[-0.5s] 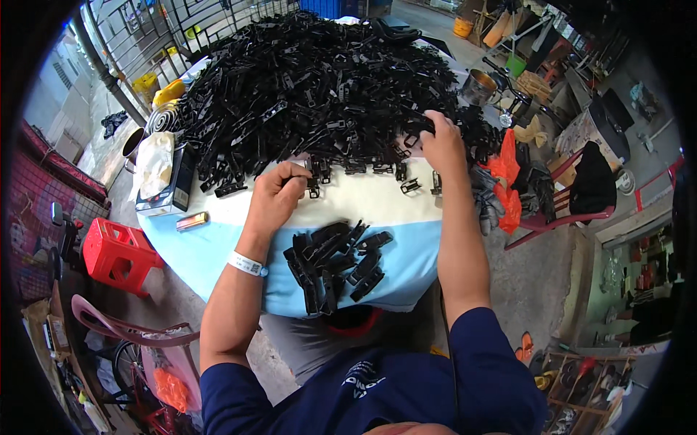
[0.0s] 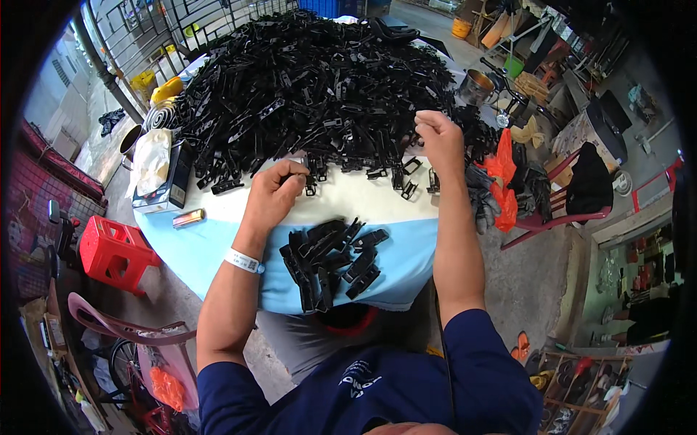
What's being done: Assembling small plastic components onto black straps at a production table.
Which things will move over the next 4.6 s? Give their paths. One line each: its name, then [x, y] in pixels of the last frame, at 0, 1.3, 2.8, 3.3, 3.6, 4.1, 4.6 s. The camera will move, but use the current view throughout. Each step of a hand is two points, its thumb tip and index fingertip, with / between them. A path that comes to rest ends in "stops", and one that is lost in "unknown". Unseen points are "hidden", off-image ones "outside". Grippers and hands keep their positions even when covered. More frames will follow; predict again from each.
black strap: [294, 177] [316, 186] [313, 181] [318, 193] [321, 200] [326, 213] [326, 213]
small black plastic buckle: [419, 123] [319, 172] [318, 170] hidden hidden hidden hidden
black strap: [227, 187] [227, 187] [227, 187] [227, 187] [276, 187] [297, 191] [315, 191]
small black plastic buckle: [408, 190] hidden hidden hidden hidden [351, 192] [332, 179]
left hand: [298, 180]/[304, 177] [323, 198]/[318, 188] [313, 185]/[311, 154] [219, 176]/[222, 170] [277, 194]/[281, 184] [293, 200]/[301, 184] [314, 200]/[318, 193]
right hand: [419, 127]/[416, 114] [325, 175]/[322, 164] [328, 176]/[324, 170] [328, 194]/[319, 190] [327, 199]/[322, 190] [348, 195]/[344, 188] [340, 183]/[332, 174]

